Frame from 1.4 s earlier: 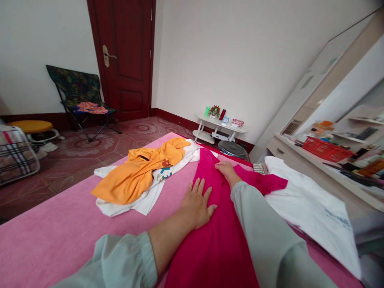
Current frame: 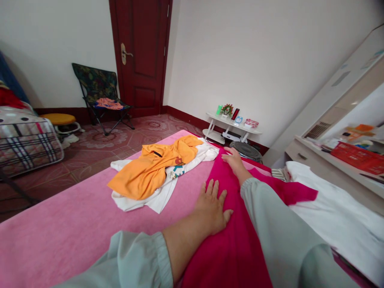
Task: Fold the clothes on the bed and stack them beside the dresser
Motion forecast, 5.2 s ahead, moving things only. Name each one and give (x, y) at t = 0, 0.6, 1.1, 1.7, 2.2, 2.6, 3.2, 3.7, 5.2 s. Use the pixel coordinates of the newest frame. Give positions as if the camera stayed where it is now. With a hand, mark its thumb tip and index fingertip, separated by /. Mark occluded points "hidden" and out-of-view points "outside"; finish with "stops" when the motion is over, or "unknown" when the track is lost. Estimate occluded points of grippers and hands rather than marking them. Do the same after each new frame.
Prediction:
magenta short-sleeved shirt: (235, 224) (235, 223) (240, 224) (240, 226) (240, 228) (239, 227) (238, 226) (238, 244) outside
right hand: (223, 156)/(224, 147) (230, 153)/(231, 152) (242, 171)/(248, 176) (255, 178)/(257, 179) (250, 180)/(252, 184) unknown

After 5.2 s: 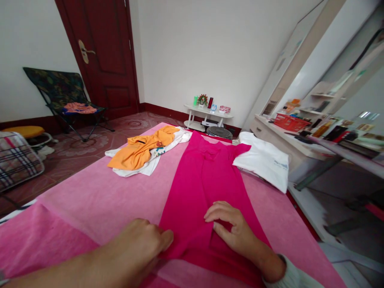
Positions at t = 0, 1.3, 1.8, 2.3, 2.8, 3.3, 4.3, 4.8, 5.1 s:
magenta short-sleeved shirt: (205, 186) (207, 185) (208, 187) (207, 186) (204, 198) (196, 187) (198, 189) (199, 188) (199, 185)
left hand: (160, 251)/(162, 260) (204, 169)/(207, 166) (206, 173)/(207, 166) (206, 171)/(206, 162) (204, 171)/(206, 165) (203, 164)/(205, 164) (208, 173)/(211, 171) (205, 171)/(211, 171) (202, 166)/(205, 168)
right hand: (213, 223)/(208, 226) (206, 230)/(201, 226) (227, 157)/(229, 155) (212, 141)/(214, 137) (243, 222)/(252, 221) (211, 241)/(211, 237) (204, 148)/(207, 147) (210, 136)/(213, 136) (207, 144)/(207, 142)

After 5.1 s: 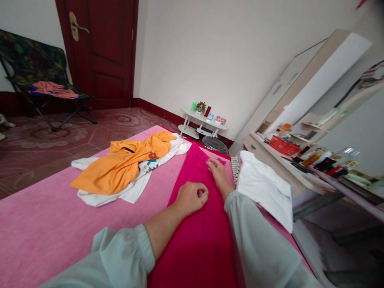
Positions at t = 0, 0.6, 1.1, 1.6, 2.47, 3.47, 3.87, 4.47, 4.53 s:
magenta short-sleeved shirt: (197, 218) (198, 222) (198, 237) (200, 229) (196, 234) (200, 207) (202, 199) (207, 204) (207, 204)
left hand: (205, 194)/(207, 196) (191, 181)/(196, 179) (190, 215)/(196, 212) (210, 193)/(213, 186) (181, 217)/(200, 217) unknown
right hand: (209, 163)/(209, 160) (235, 241)/(224, 232) outside outside unknown

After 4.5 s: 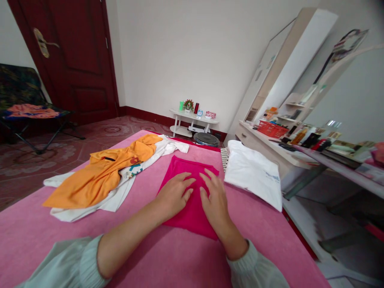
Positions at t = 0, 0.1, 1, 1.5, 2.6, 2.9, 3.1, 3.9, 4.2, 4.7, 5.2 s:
magenta short-sleeved shirt: (192, 198) (192, 198) (187, 207) (184, 254) (187, 245) (186, 247) (187, 247) (187, 247) (186, 247) (186, 246) (183, 244)
left hand: (188, 190)/(194, 182) (190, 194)/(195, 183) (168, 243)/(167, 248) (212, 214)/(215, 192) (210, 212)/(209, 203) (208, 207)/(205, 201) (205, 202)/(204, 200) (197, 194)/(198, 197) (196, 191)/(196, 196) (200, 192)/(201, 188) (189, 179)/(188, 174)
right hand: (204, 190)/(200, 175) (198, 195)/(195, 177) (201, 252)/(201, 252) (229, 176)/(225, 177) (223, 199)/(220, 199) (222, 195)/(224, 202) (221, 195)/(223, 201) (217, 192)/(215, 188) (214, 196)/(212, 197) (211, 195)/(204, 196) (217, 195)/(215, 189)

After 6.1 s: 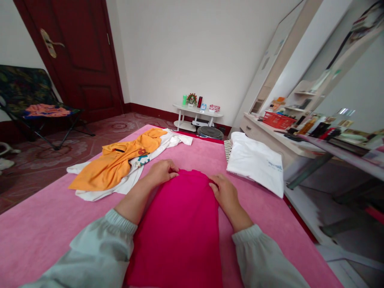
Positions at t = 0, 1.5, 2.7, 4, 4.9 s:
left hand: (176, 174)/(178, 172) (181, 164)/(172, 170) (196, 175)/(202, 176) (205, 206)/(204, 171) (169, 193)/(167, 175)
right hand: (212, 183)/(207, 179) (215, 174)/(216, 181) (211, 190)/(216, 197) (209, 180)/(213, 184) (177, 238)/(181, 236)

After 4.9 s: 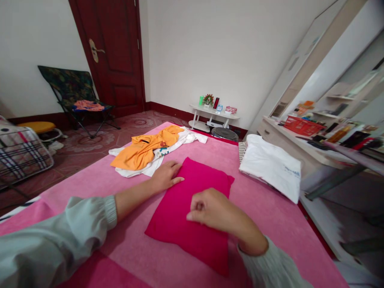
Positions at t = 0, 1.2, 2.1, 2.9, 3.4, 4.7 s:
magenta short-sleeved shirt: (191, 204) (194, 212) (204, 197) (204, 193) (203, 194) (214, 200)
left hand: (185, 180)/(184, 166) (178, 211)/(182, 208) (213, 227)/(221, 228) (189, 155)/(188, 157) (192, 153)/(192, 155) (206, 202)/(207, 191)
right hand: (192, 214)/(195, 213) (182, 174)/(183, 171) (220, 182)/(214, 179) (175, 217)/(169, 200) (175, 217)/(169, 198) (221, 186)/(220, 175)

